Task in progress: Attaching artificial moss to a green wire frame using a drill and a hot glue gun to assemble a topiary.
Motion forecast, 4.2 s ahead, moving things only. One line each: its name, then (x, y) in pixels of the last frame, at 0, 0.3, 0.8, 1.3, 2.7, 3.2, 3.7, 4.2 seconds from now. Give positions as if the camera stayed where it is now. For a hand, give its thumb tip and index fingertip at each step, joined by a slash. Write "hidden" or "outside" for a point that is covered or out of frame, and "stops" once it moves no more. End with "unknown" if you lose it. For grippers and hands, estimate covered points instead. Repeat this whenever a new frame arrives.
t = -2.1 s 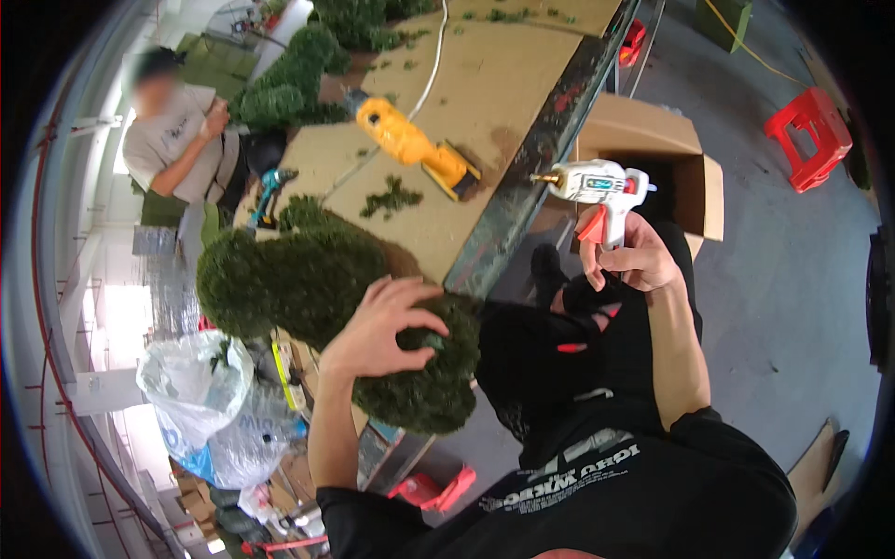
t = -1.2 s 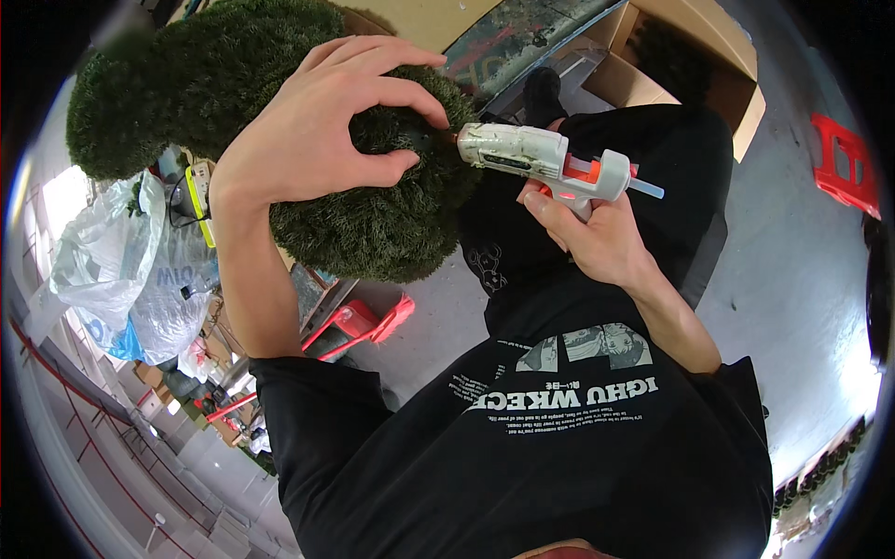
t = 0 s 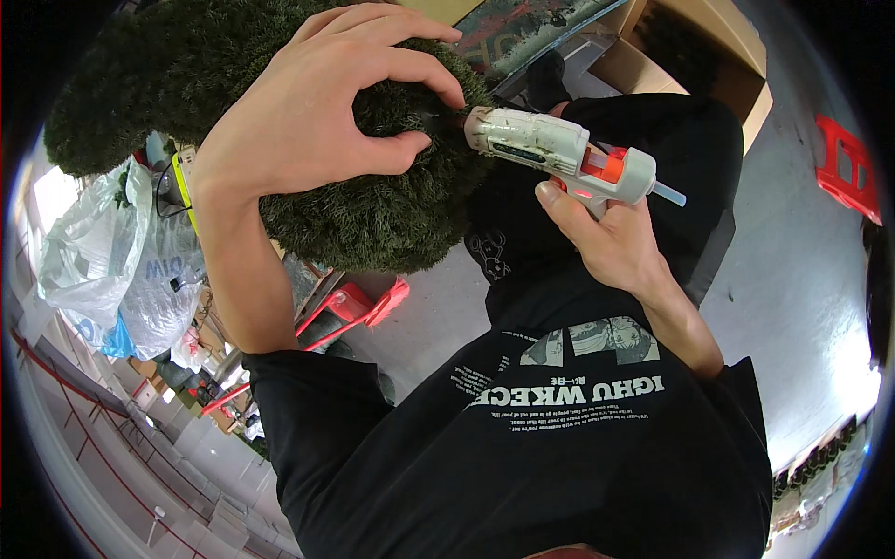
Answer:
white hot glue gun: (558, 151) (560, 150) (560, 153) (593, 128) hidden hidden hidden hidden
small green artificial moss sprig: hidden hidden hidden hidden hidden outside (370, 23) (363, 33)
left hand: (415, 151)/(442, 102) (387, 122)/(438, 89) (385, 125)/(436, 96) (385, 126)/(432, 90) (416, 150)/(444, 111) (420, 139)/(445, 106) (419, 135)/(445, 96) (427, 128)/(445, 85)
right hand: (536, 193)/(545, 180) (540, 192)/(544, 178) (545, 204)/(552, 179) (583, 179)/(580, 151) outside outside (393, 24)/(383, 1) (389, 31)/(369, 8)

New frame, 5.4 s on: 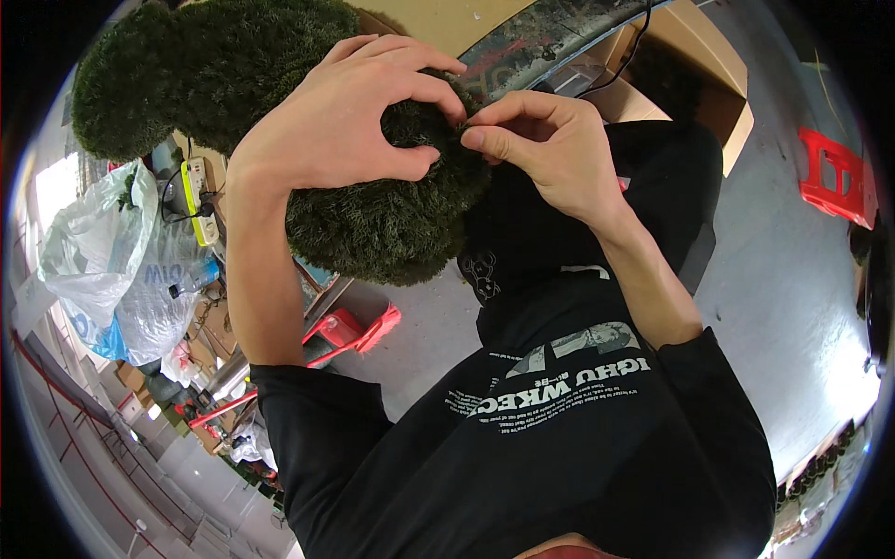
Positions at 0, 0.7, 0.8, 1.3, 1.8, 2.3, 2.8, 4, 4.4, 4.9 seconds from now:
left hand: (407, 144)/(438, 109) (409, 137)/(450, 104) (423, 165)/(446, 120) (423, 168)/(447, 119) (421, 166)/(447, 116) (419, 166)/(437, 114) (416, 165)/(437, 108) (394, 142)/(443, 114) (385, 161)/(410, 150) (386, 167)/(408, 156)
right hand: (470, 138)/(467, 126) (490, 135)/(480, 121) (482, 140)/(473, 125) (477, 137)/(475, 126) (474, 135)/(476, 129) (478, 132)/(470, 120) (464, 129)/(466, 119) (446, 135)/(453, 127) (440, 136)/(450, 131) (428, 128)/(444, 123)

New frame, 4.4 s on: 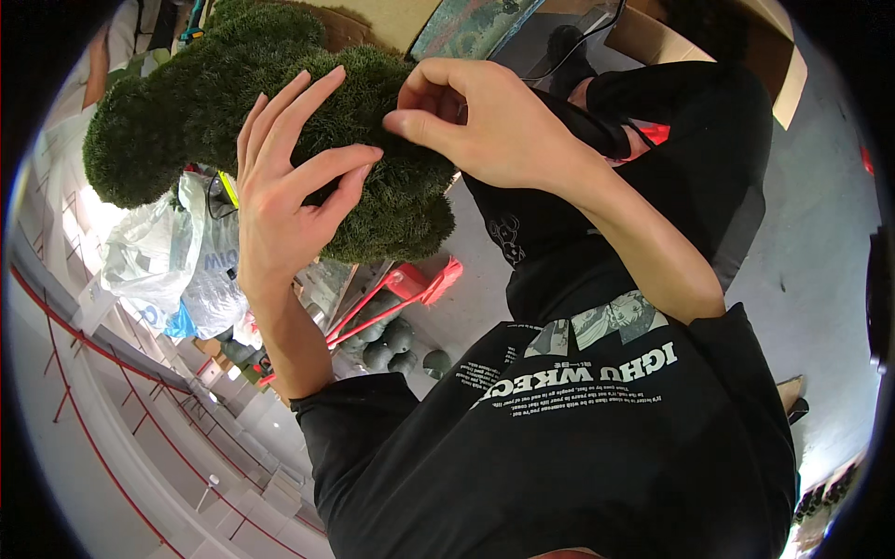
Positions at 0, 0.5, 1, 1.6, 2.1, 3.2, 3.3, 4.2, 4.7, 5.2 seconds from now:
left hand: (353, 164)/(369, 150) (354, 168)/(369, 156) (356, 173)/(372, 157) (356, 171)/(370, 155) (359, 171)/(371, 156) (452, 289)/(458, 268) (471, 299)/(473, 287) (357, 293)/(344, 272) (316, 282)/(284, 264) (355, 189)/(279, 186)
right hand: (399, 128)/(417, 117) (390, 120)/(412, 109) (394, 121)/(398, 109) (392, 135)/(411, 110) (397, 134)/(411, 105) (439, 325)/(390, 327) (462, 317)/(425, 332) (616, 256)/(612, 229) (597, 277)/(595, 254) (603, 303)/(598, 284)

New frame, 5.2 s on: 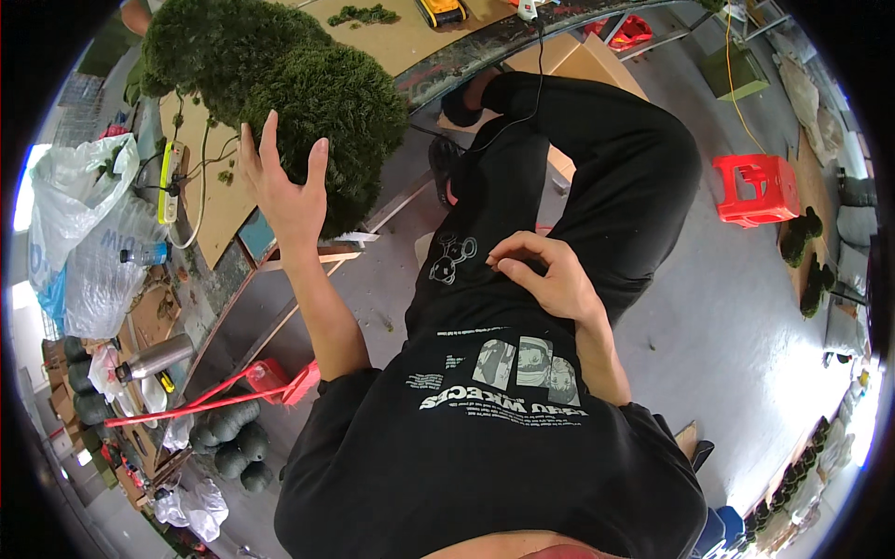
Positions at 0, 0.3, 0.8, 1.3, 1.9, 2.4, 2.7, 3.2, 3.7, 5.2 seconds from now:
left hand: (324, 138)/(274, 111) (315, 139)/(268, 112) (290, 150)/(253, 125) (253, 116)/(223, 117) (250, 132)/(213, 129) (243, 141)/(216, 138) (242, 141)/(210, 140) (232, 151)/(208, 147) (232, 148)/(205, 149) (357, 183)/(345, 157)
right hand: (500, 265)/(493, 254) (526, 277)/(513, 268) (446, 139)/(439, 125) (407, 97)/(397, 91) (396, 125)/(385, 102) (326, 124)/(322, 84) (370, 112)/(369, 87) (354, 120)/(354, 104) (356, 90)/(359, 93) (363, 128)/(382, 112)

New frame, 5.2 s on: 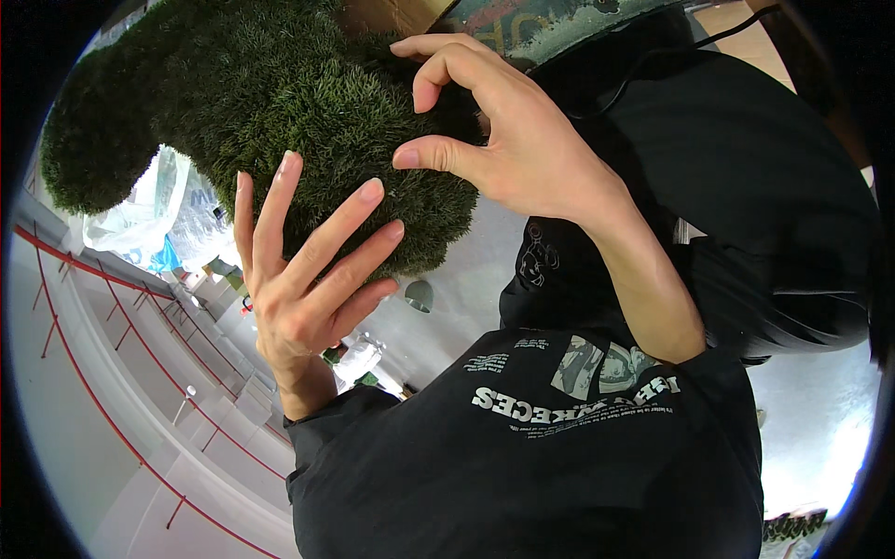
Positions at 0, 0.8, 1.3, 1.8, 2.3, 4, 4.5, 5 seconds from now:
left hand: (403, 287)/(384, 225) (391, 276)/(372, 235) (402, 277)/(380, 221) (396, 280)/(373, 230) (390, 278)/(371, 235) outside outside (110, 496)/(74, 448)
right hand: (402, 159)/(436, 104) (400, 173)/(431, 111) (395, 192)/(424, 113) (390, 161)/(431, 111) (389, 163)/(413, 101) (551, 46)/(527, 53) (566, 50)/(541, 47) (552, 47)/(535, 51)

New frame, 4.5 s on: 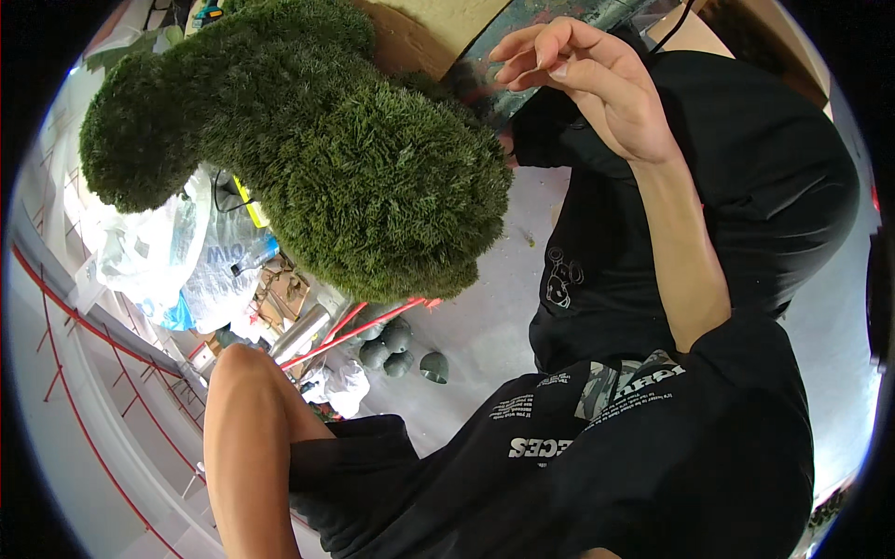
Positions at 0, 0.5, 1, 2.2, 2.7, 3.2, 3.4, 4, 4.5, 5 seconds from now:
left hand: outside (96, 499)/(61, 427) (250, 93)/(234, 105) (178, 95)/(170, 95) (183, 113)/(173, 120) (182, 193)/(208, 203) (207, 139)/(220, 148) (219, 134)/(216, 138) (211, 173)/(216, 167) (180, 332)/(181, 326)

